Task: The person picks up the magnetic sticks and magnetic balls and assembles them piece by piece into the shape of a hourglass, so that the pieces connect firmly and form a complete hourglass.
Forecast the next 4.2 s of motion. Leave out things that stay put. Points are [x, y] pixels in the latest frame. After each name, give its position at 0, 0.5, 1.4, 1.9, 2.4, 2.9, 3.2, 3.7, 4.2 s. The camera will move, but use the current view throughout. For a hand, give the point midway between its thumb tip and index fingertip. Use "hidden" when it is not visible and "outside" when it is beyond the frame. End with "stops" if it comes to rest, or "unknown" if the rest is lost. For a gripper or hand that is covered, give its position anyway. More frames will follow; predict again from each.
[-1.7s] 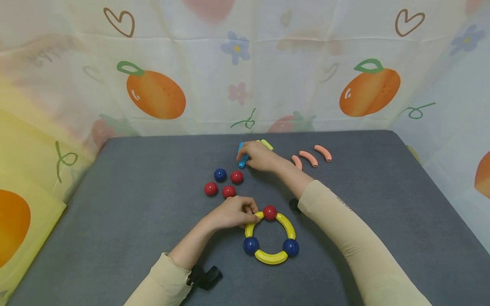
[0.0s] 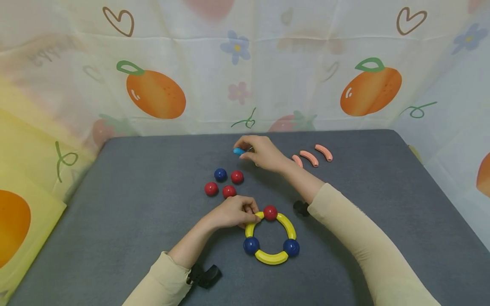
short blue magnetic stick: [240, 152] [267, 183] [271, 203] [272, 210] [265, 213] [261, 217] [260, 219] stops
left hand: [254, 218] [254, 219] [265, 208] [268, 216] [263, 217] [259, 223] [257, 226] stops
right hand: [233, 154] [261, 183] [265, 204] [268, 207] [275, 192] [273, 188] [268, 179] [259, 163] [253, 154]

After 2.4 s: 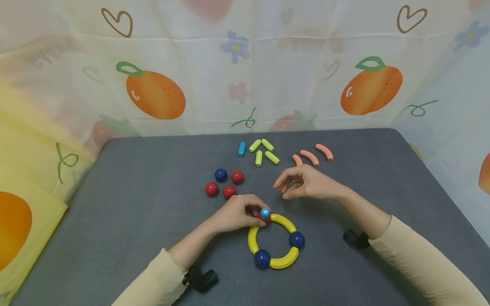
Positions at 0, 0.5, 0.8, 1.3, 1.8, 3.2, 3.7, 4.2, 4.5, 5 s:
short blue magnetic stick: [265, 213] [261, 217] [261, 219] [261, 220] [260, 222] [262, 224] stops
short lime green magnetic stick: [259, 158] [259, 158] [259, 158] [259, 158] [258, 158] [257, 168] [266, 172] [281, 186] [283, 199] [285, 212]
left hand: [263, 218] [260, 224] [257, 226] [257, 225] [256, 227] stops
right hand: [275, 192] [273, 188] [268, 179] [259, 163] [253, 154] [249, 165] [257, 169] [273, 184] [277, 200] [278, 213]

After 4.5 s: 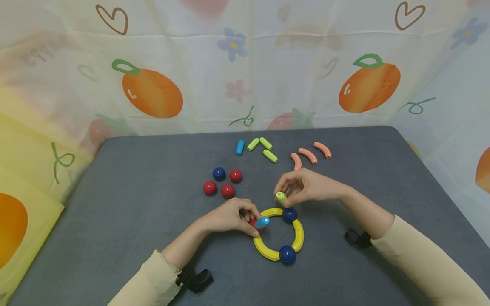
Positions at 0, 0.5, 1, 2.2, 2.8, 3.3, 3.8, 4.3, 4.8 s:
short blue magnetic stick: [262, 223] [262, 222] [262, 224] [261, 226] [262, 228] [262, 231] [261, 234] stops
short lime green magnetic stick: [282, 198] [283, 210] [285, 212] [278, 207] [274, 207] [273, 209] [265, 210] stops
left hand: [256, 228] [255, 228] [253, 226] [262, 210] [260, 211] [262, 211] [255, 215] [263, 206] [264, 208]
right hand: [276, 199] [277, 212] [279, 213] [274, 201] [265, 159] [262, 153] [264, 156] [265, 154] [268, 154]

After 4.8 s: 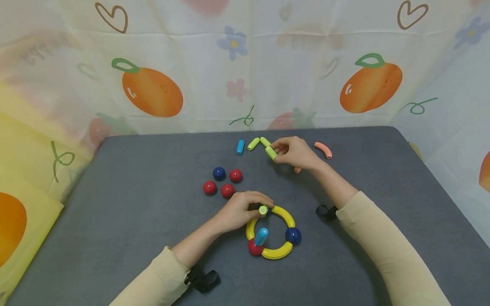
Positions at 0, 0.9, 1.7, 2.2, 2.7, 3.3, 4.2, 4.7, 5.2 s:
short blue magnetic stick: [261, 236] [268, 240] [269, 240] [269, 242] [269, 242] [272, 237] stops
short lime green magnetic stick: [263, 210] [260, 212] [260, 212] [263, 215] [263, 215] [263, 215] [267, 218] stops
short lime green magnetic stick: [272, 154] [282, 193] [288, 218] [283, 220] stops
left hand: [264, 209] [258, 213] [259, 214] [262, 216] [266, 223] [270, 227] [266, 219] [256, 208] [210, 174]
right hand: [268, 154] [275, 194] [282, 220] [277, 223] stops

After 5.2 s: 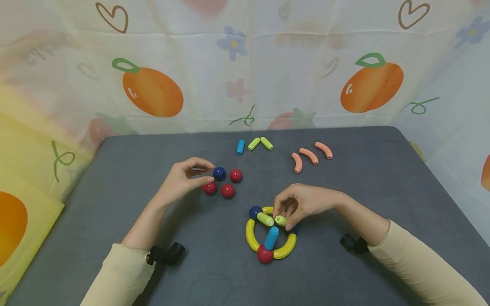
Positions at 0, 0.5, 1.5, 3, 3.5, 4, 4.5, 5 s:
red magnetic ball: [210, 188] [210, 187] [208, 185] [274, 218] stops
left hand: [210, 174] [205, 183] [205, 185] [272, 220] [263, 220] [265, 218] [271, 225] [269, 223]

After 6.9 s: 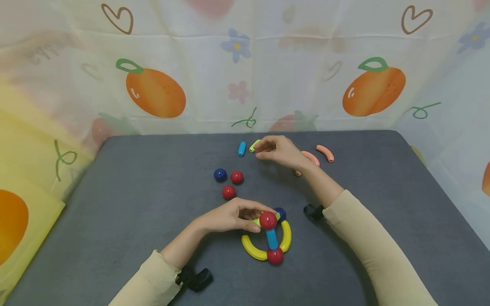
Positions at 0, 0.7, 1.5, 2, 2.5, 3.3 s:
short blue magnetic stick: [242, 149] [242, 149] [241, 149] [245, 143] [253, 164] [258, 204]
right hand: [251, 152] [236, 142] [234, 149] [237, 146] [244, 160] [251, 203]

